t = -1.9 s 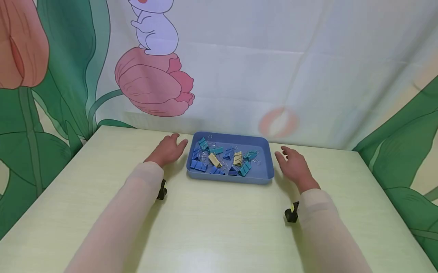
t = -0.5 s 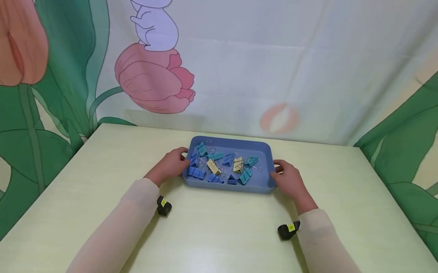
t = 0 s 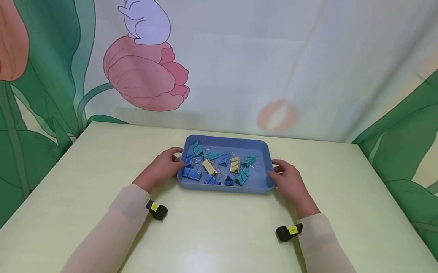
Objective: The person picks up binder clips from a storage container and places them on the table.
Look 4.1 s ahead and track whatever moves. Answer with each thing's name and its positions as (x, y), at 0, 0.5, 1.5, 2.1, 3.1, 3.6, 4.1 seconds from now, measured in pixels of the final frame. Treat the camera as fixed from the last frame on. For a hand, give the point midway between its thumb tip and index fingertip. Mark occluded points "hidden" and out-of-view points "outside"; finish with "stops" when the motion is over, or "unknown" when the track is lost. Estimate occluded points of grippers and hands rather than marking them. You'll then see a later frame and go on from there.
teal binder clip: (249, 161) (249, 161) (249, 161) (249, 161) (250, 159) (254, 155) (267, 149)
right hand: (261, 163) (260, 162) (253, 152) (245, 154) (246, 153) (250, 149) (263, 142)

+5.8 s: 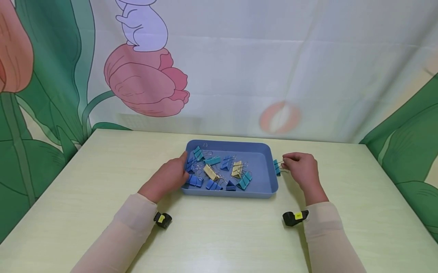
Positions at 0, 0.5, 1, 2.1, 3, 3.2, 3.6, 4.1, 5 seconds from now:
yellow binder clip: (237, 169) (237, 169) (237, 169) (237, 169) (241, 168) (242, 167) (248, 157) (266, 148) (291, 151)
right hand: (272, 155) (275, 152) (270, 146) (239, 157) (241, 157) (241, 155) (248, 149) (265, 141) (288, 142)

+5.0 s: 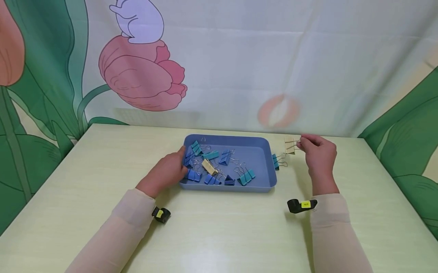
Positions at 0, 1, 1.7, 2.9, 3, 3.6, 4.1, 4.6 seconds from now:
yellow binder clip: (289, 146) (283, 161) (283, 161) hidden hidden (284, 161) stops
right hand: (287, 137) (281, 150) (282, 149) (258, 142) (254, 145) (234, 158) (232, 163) (234, 163)

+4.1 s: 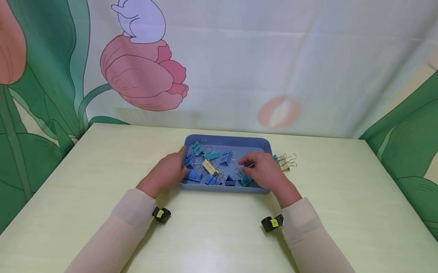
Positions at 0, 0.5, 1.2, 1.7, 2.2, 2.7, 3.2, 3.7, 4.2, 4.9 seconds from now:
teal binder clip: (246, 179) (243, 177) (248, 173) (253, 159) (270, 154) (281, 161) (283, 168) (281, 172) (280, 177) (279, 177)
right hand: (233, 163) (234, 164) (243, 161) (251, 150) (268, 147) (279, 152) (279, 158) (276, 161) stops

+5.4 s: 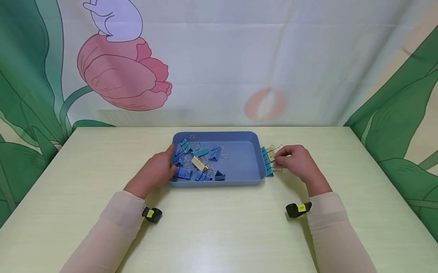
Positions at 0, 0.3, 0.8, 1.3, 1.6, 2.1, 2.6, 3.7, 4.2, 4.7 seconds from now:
blue binder clip: (220, 176) (220, 176) (220, 176) (220, 176) (220, 176) (220, 176) (220, 176) (223, 178) (227, 174) (232, 171)
right hand: (264, 156) (265, 155) (261, 149) (242, 151) (228, 153) (215, 156) (207, 160) (207, 165) (216, 160) (222, 157)

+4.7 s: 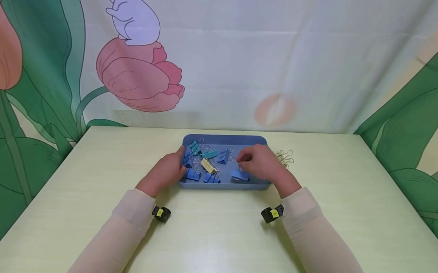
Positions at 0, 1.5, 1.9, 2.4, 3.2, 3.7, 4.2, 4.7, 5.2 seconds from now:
blue binder clip: (240, 174) (282, 157) (291, 158) (295, 160) (294, 169) (289, 171) stops
right hand: (231, 160) (274, 148) (282, 150) (287, 154) (285, 163) (281, 166) (281, 167) (281, 167) (281, 160)

